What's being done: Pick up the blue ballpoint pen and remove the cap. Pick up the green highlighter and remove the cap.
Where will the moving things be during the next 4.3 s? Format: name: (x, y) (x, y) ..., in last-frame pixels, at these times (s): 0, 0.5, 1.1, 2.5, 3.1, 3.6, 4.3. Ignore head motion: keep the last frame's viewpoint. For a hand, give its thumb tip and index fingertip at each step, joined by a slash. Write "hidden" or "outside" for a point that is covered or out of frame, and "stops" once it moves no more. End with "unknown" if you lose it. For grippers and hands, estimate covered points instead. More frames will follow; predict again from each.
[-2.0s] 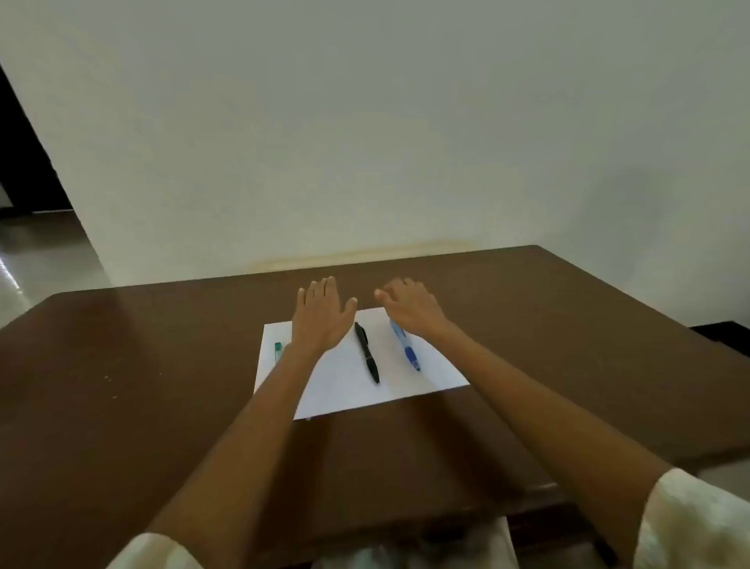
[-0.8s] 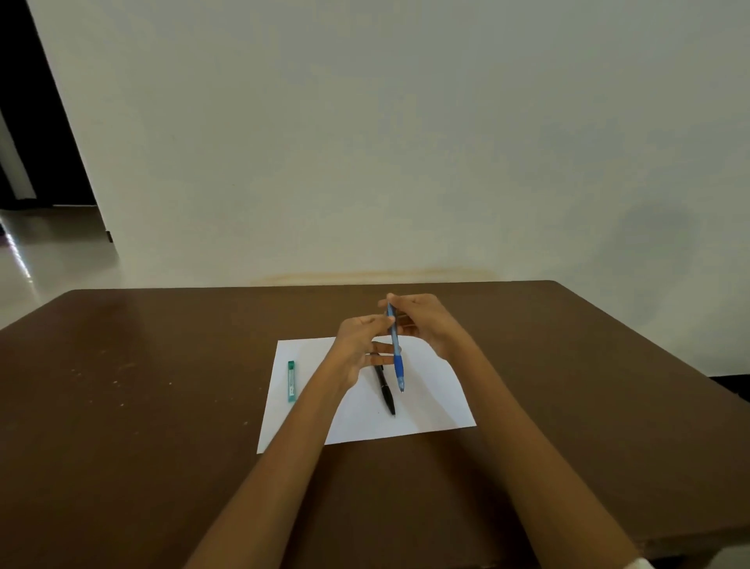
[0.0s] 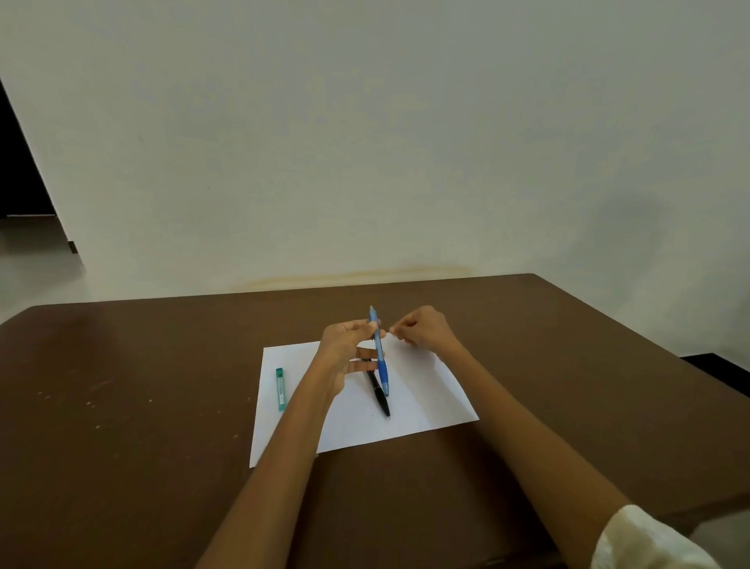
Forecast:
blue mechanical pencil: (380, 351) (387, 354) (392, 358) (418, 366) (432, 377) stops
tiny pencil eraser: (371, 309) (379, 310) (392, 315) hidden (407, 334) stops
green pencil lead case: (281, 391) (281, 391) (281, 391) (281, 391) (281, 391) (282, 399) (267, 366)
left hand: (377, 321)/(381, 324) (384, 322)/(390, 327) (391, 328)/(397, 335) (385, 319)/(377, 320) (344, 326)/(352, 322) (297, 375)/(271, 365) (291, 337)/(284, 333)
right hand: (392, 329)/(393, 331) (393, 304)/(396, 317) (390, 311)/(387, 325) (408, 362)/(413, 356) (415, 363)/(433, 380) (310, 358)/(311, 359) (291, 329)/(287, 339)

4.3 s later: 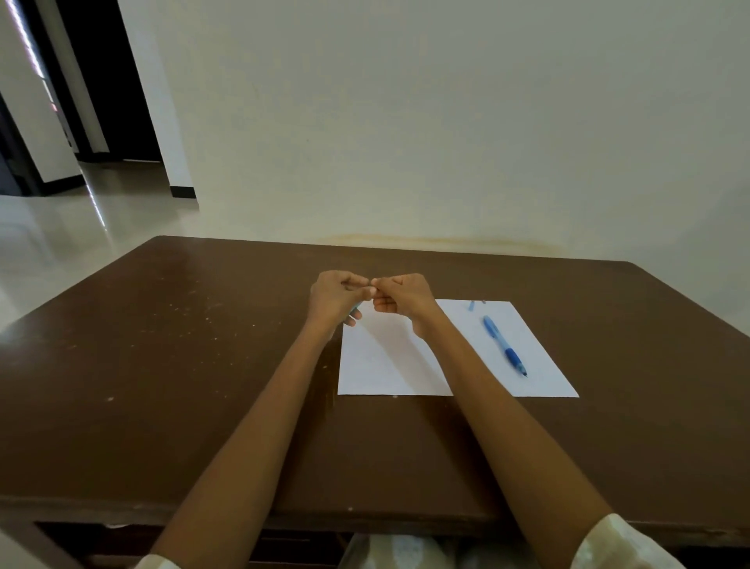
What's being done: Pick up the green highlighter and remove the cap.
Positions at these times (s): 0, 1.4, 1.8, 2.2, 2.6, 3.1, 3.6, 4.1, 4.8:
green pencil lead case: (355, 310) (370, 313) (387, 298) (392, 300) (390, 293) (375, 295) (392, 280) (412, 288) (420, 300)
left hand: (374, 288)/(368, 283) (374, 296)/(366, 297) (339, 296)/(370, 295) (345, 300)/(377, 291) (345, 302)/(377, 292) (351, 300)/(381, 291) (361, 300)/(382, 291) (375, 316)/(381, 296) (376, 312)/(381, 294)
right hand: (375, 281)/(370, 289) (377, 307)/(381, 313) (397, 300)/(395, 297) (408, 287)/(394, 289) (404, 272)/(396, 277) (379, 271)/(374, 274) (407, 258)/(399, 261) (427, 275)/(419, 276) (434, 284)/(429, 285)

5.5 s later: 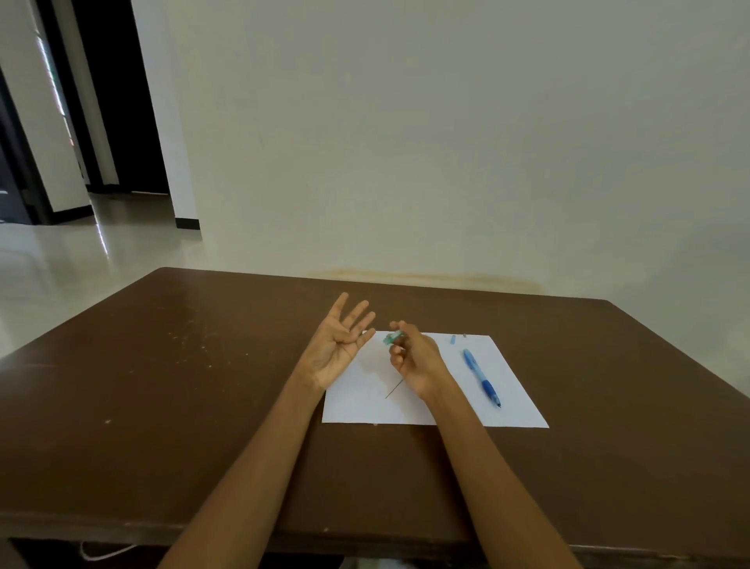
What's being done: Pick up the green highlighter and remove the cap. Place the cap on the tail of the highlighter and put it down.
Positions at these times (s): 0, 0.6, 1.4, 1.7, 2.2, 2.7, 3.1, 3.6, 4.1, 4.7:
green pencil lead case: (395, 339) (378, 347) (394, 326) (388, 328) (396, 311) (391, 318) (389, 319) (386, 317) (348, 314) (351, 327)
small green case cap: hidden hidden hidden hidden (359, 331) (359, 331) (359, 331) (359, 331) (359, 331) (358, 315)
left hand: (357, 342)/(348, 298) (361, 346)/(368, 287) (376, 320)/(365, 292) (375, 320)/(376, 311) (369, 303)/(367, 302) (369, 305)/(368, 304) (372, 309)/(373, 307) (376, 314)/(378, 302) (334, 294)/(334, 292) (347, 305)/(347, 302)
right hand: (397, 325)/(387, 327) (366, 335)/(363, 341) (383, 317)/(380, 323) (380, 319)/(375, 325) (402, 311)/(396, 311) (397, 314)/(392, 313) (396, 315)/(391, 314) (391, 317)/(380, 319) (369, 318)/(365, 320) (359, 305)/(361, 308)

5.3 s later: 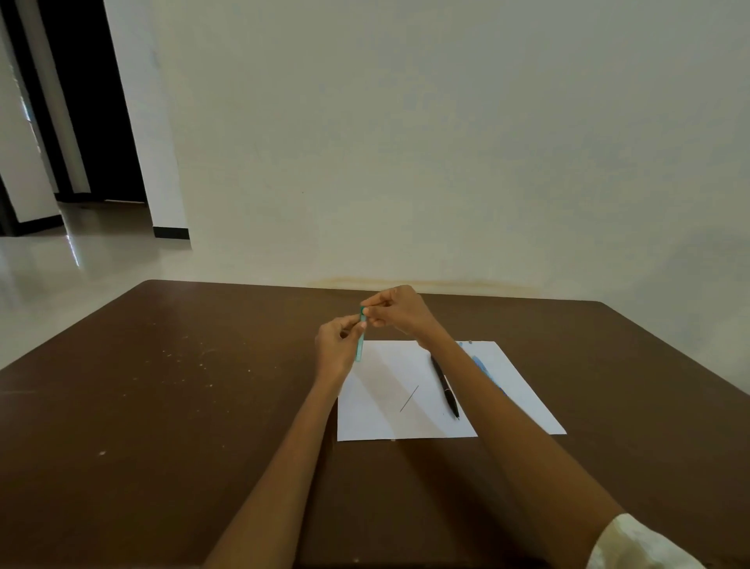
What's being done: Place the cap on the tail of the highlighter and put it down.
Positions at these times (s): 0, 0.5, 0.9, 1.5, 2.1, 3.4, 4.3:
green pencil lead case: (361, 340) (362, 343) (368, 352) (361, 374) hidden hidden hidden
small green case cap: (364, 311) (367, 318) (366, 335) (360, 361) hidden hidden hidden
left hand: (361, 321)/(362, 316) (363, 326)/(362, 319) (354, 322)/(357, 325) (350, 345)/(353, 339) (399, 393)/(402, 373) (411, 412)/(406, 382) (411, 413)/(406, 380)
right hand: (365, 310)/(363, 306) (371, 312)/(367, 316) (364, 325)/(364, 329) (363, 357)/(366, 357) (424, 384)/(417, 374) (419, 384)/(408, 382) (427, 381)/(416, 369)

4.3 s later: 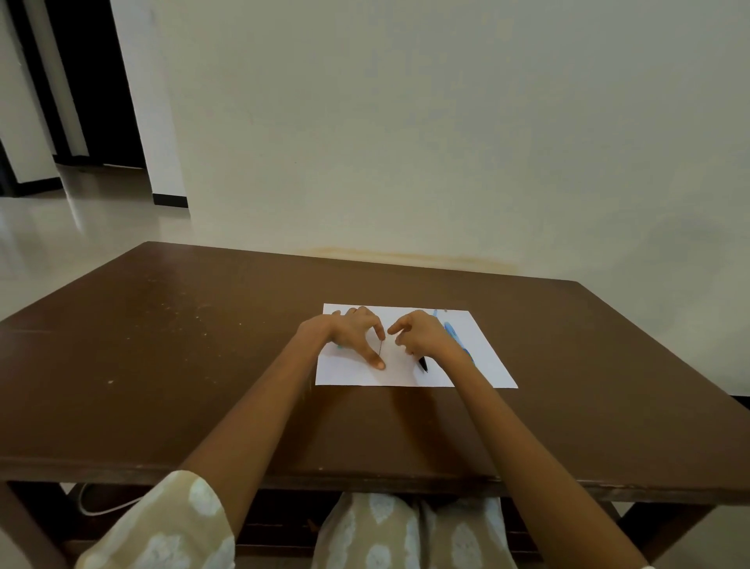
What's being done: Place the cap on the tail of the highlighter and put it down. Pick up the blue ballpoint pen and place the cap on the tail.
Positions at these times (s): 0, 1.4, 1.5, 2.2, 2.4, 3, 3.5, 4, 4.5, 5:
blue mechanical pencil: (457, 340) (457, 340) (457, 340) (457, 335) (429, 292) (414, 292) (418, 293) (417, 296) (418, 303) (418, 304)
thin pencil lead: (381, 350) (422, 311) (423, 311) (404, 279) (399, 270) (382, 243) (391, 246) (396, 251) hidden hidden
left hand: (384, 366)/(383, 339) (424, 302)/(425, 305) (426, 301)/(427, 305) (408, 277)/(409, 278) (391, 261)/(393, 261) (385, 248)/(386, 243) (389, 251)/(391, 247) (395, 258)/(397, 254) (404, 268)/(407, 266) (402, 271)/(406, 266)
right hand: (400, 339)/(392, 330) (420, 290)/(417, 298) (423, 290)/(420, 299) (437, 318)/(447, 321) (422, 279)/(426, 276) (403, 288)/(401, 274) (402, 286)/(401, 269) (402, 285)/(403, 267) (402, 288)/(401, 276) (403, 289)/(402, 277)

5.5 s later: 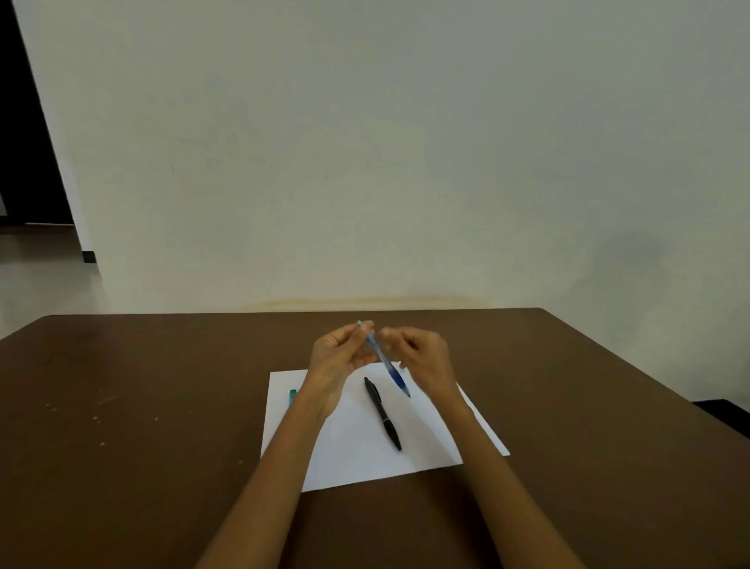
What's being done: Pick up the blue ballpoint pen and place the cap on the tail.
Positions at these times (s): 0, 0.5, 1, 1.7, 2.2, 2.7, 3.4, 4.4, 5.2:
blue mechanical pencil: (386, 360) (383, 372) (368, 353) (367, 322) (361, 337) (358, 342) (358, 348) (350, 354) (350, 360)
small blue pencil cap: hidden (403, 368) (403, 368) (403, 368) (403, 368) (403, 368) (389, 328) (386, 326) (379, 332)
tiny pencil eraser: hidden (413, 361) (395, 310) (372, 309) (381, 319) (375, 322) (379, 324) hidden hidden
left hand: (368, 326)/(375, 327) (363, 336)/(370, 339) (360, 310)/(363, 309) (373, 316)/(374, 308) (378, 324)/(376, 314) (375, 329)/(372, 320) (381, 329)/(374, 322) (382, 336)/(372, 324) (378, 335)/(364, 319)
right hand: (384, 331)/(380, 340) (416, 356)/(419, 366) (395, 308)/(391, 311) (375, 304)/(370, 307) (382, 312)/(379, 321) (389, 317)/(382, 317) (391, 325)/(387, 328) (388, 318)/(382, 326) (375, 322)/(376, 336)

